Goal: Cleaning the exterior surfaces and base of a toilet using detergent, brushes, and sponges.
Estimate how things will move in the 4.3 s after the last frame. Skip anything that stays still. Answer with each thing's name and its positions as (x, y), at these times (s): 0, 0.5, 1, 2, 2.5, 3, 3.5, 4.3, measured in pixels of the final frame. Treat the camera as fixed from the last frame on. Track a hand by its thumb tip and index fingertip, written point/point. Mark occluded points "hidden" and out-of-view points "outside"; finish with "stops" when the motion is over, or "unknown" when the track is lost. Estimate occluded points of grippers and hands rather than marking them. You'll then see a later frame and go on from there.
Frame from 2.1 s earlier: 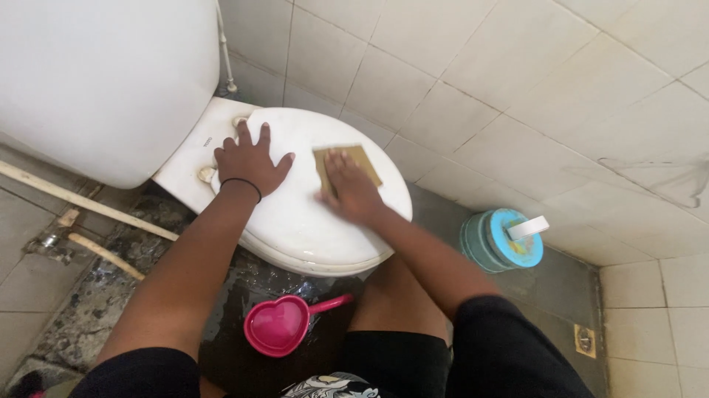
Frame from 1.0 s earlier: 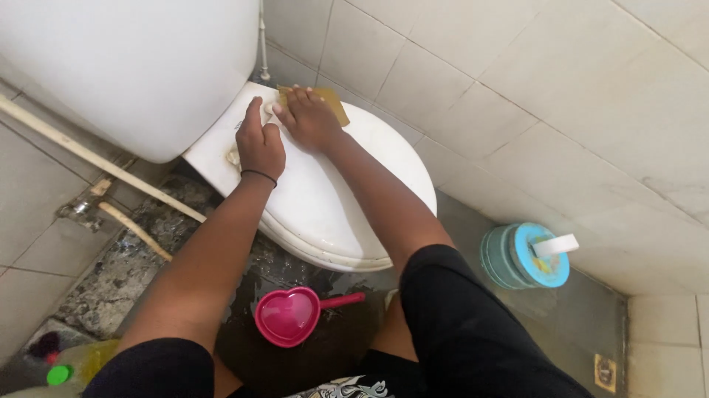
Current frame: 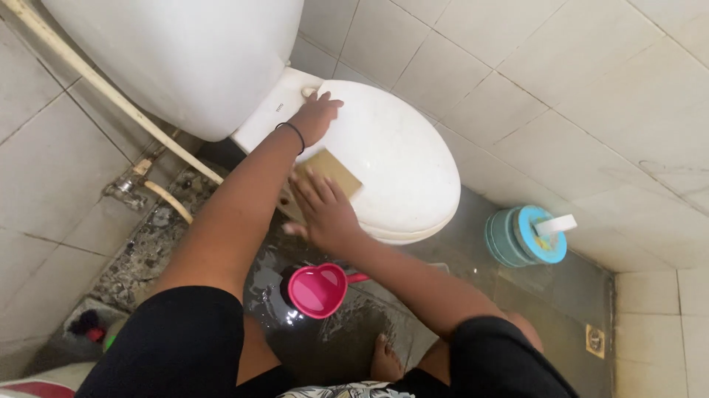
tan sandpaper sheet: (328, 180) (330, 188) (374, 220) (425, 254) (428, 247) (431, 240) (435, 231) (428, 219)
left hand: (328, 115)/(340, 105) (332, 123)/(337, 118) (339, 121)/(338, 101) (330, 140)/(331, 123) (335, 163)/(334, 131) (352, 175)/(344, 132) (384, 151)/(360, 123) (404, 164)/(375, 114)
right hand: (285, 227)/(291, 180) (282, 233)/(292, 184) (330, 269)/(340, 222) (421, 281)/(409, 253) (314, 295)/(309, 291) (379, 256)/(367, 238) (393, 254)/(422, 221) (412, 228)/(423, 209)

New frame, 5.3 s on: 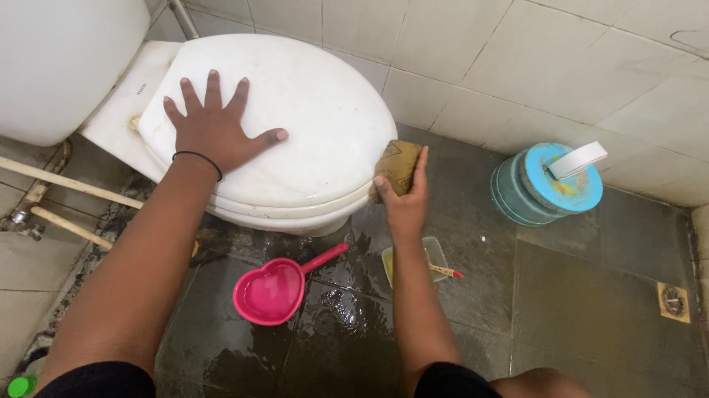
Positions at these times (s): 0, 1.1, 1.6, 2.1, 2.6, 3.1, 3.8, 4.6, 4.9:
tan sandpaper sheet: (397, 169) (385, 185) (352, 199) (409, 138) (400, 160) (366, 103) (311, 78) (245, 47) (344, 137)
left hand: (286, 138)/(242, 81) (289, 138)/(243, 78) (289, 143)/(245, 81) (290, 146)/(244, 83) (292, 146)/(245, 81) (294, 146)/(247, 84) (277, 116)/(232, 85) (199, 99)/(148, 70) (198, 99)/(161, 69)
right hand: (372, 177)/(427, 147) (377, 180)/(388, 171) (360, 189)/(368, 198) (396, 139)/(398, 134) (397, 151)/(404, 140) (367, 107)/(381, 86) (326, 59)/(348, 72) (229, 66)/(238, 33) (315, 160)/(324, 115)

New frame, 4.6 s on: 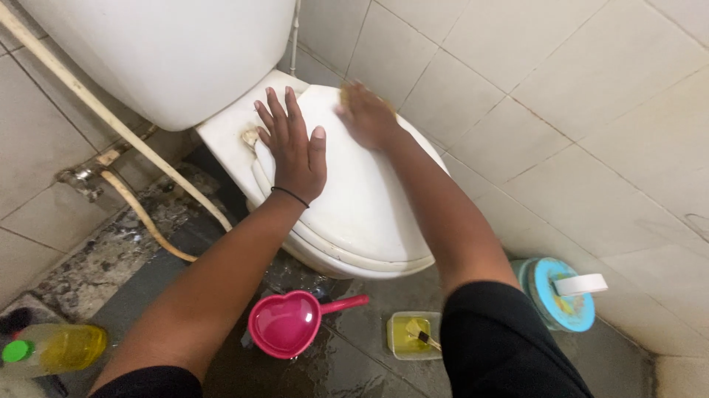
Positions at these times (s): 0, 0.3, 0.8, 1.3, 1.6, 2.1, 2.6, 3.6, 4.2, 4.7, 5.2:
tan sandpaper sheet: (351, 97) (414, 200) (360, 110) (389, 239) (386, 240) (314, 172) (382, 256) (297, 322) (192, 163) (213, 147) (263, 229)
left hand: (319, 129)/(287, 90) (317, 128)/(294, 93) (316, 129)/(298, 96) (297, 128)/(296, 99) (295, 121)/(302, 93) (269, 85)/(300, 95) (263, 208)/(280, 183) (279, 292)/(284, 276) (200, 185)/(186, 167) (235, 150)/(197, 145) (290, 247)/(251, 214)
right hand: (335, 107)/(348, 84) (385, 211)/(401, 175) (324, 112)/(328, 84) (364, 279)/(357, 233) (357, 285)/(352, 230) (271, 201)/(267, 158) (390, 281)/(349, 263) (300, 316)/(302, 306) (309, 235)/(304, 218) (336, 172)/(344, 155) (327, 172)/(340, 153)

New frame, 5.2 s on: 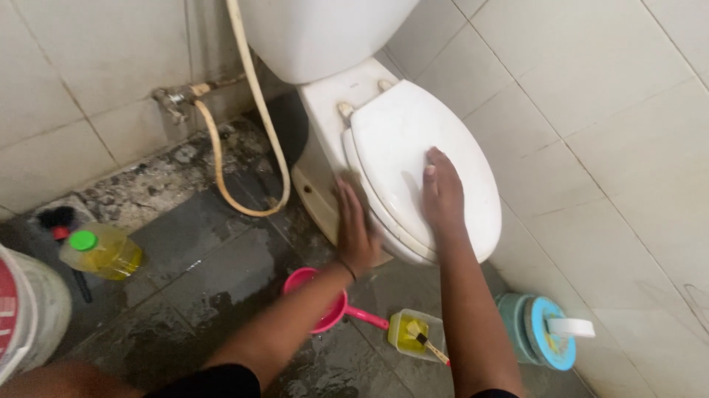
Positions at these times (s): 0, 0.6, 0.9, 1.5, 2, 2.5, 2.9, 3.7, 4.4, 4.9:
tan sandpaper sheet: (354, 197) (354, 198) (347, 173) (390, 244) (407, 251) (408, 258) (364, 185) (404, 188) (452, 242) (445, 258)
left hand: (375, 218)/(347, 181) (371, 212)/(341, 184) (368, 210)/(339, 176) (396, 265)/(360, 227) (419, 289)/(397, 235) (419, 304)/(404, 254) (379, 208)/(353, 172) (449, 201)/(434, 180) (448, 172)/(439, 138) (448, 179)/(438, 145)
right hand: (431, 164)/(432, 153) (433, 163)/(435, 151) (433, 166)/(433, 152) (456, 159)/(439, 153) (458, 165)/(441, 157) (469, 167)/(445, 158) (483, 170)/(448, 158) (499, 186)/(454, 170) (447, 240)/(477, 240) (464, 261)/(460, 259)

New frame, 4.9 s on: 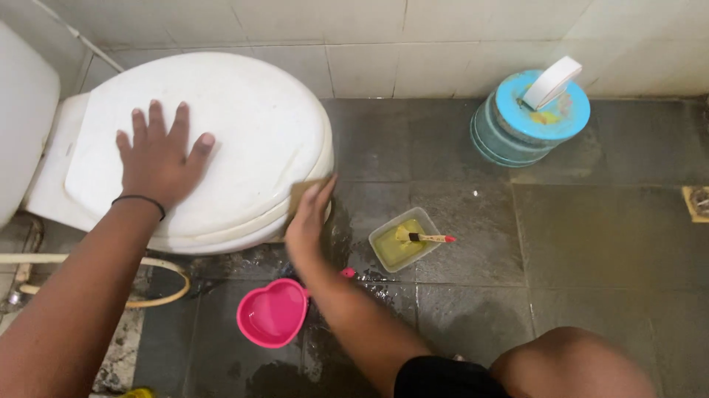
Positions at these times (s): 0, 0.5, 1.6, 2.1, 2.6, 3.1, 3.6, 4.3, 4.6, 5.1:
tan sandpaper sheet: (307, 197) (339, 170) (347, 163) (345, 177) (288, 232) (265, 234) (294, 234) (322, 236) (352, 228) (282, 267)
left hand: (212, 136)/(181, 105) (209, 142)/(175, 109) (202, 150)/(169, 115) (196, 151)/(164, 116) (201, 148)/(172, 115) (207, 140)/(177, 110) (212, 141)/(180, 109) (239, 166)/(226, 142) (300, 220)/(288, 151) (239, 260)/(197, 232)
right hand: (315, 188)/(336, 173) (317, 187)/(339, 157) (340, 156)/(320, 157) (310, 208)/(324, 161) (251, 267)/(297, 218) (252, 245)/(288, 203) (315, 188)/(332, 166) (338, 189)/(344, 180) (363, 181)/(365, 174) (296, 219)/(321, 197)

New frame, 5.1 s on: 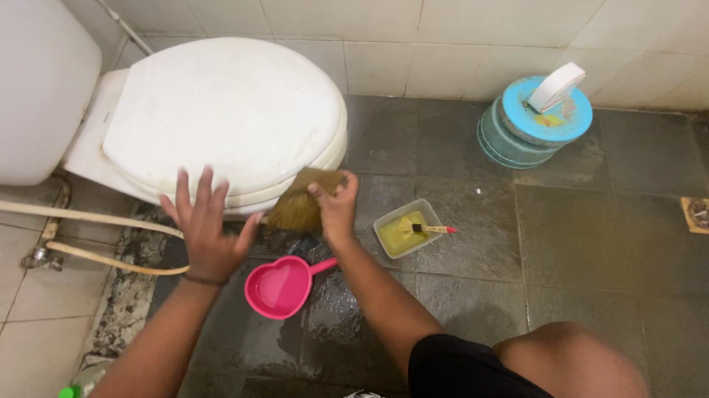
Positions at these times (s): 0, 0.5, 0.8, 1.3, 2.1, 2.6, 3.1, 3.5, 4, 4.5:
tan sandpaper sheet: (302, 201) (206, 299) (190, 326) outside stops
pink heart-shaped water dipper: (278, 287) (278, 287) (289, 282) (312, 266) (255, 165) (357, 106) (257, 75) (158, 96) (256, 127) (323, 132)
white toilet lid: (225, 117) (225, 117) (225, 117) (225, 117) (225, 117) (225, 117) (225, 117) (225, 117) (225, 117) (222, 103)
left hand: (259, 214)/(225, 181) (216, 289)/(204, 271) (200, 312)/(198, 292) (230, 245)/(208, 213) (187, 125)/(146, 92) (230, 187)/(211, 149) (239, 119)/(194, 76) (194, 182)/(152, 150) (248, 192)/(234, 162) (241, 176)/(251, 164)
right hand: (313, 185)/(337, 170) (260, 292)/(264, 270) (328, 293)/(332, 285) (371, 295)/(363, 265) (296, 129)/(302, 112) (407, 64)/(395, 55) (289, 23)/(289, 17) (183, 51)/(181, 31) (275, 71)/(272, 60) (351, 71)/(353, 52)

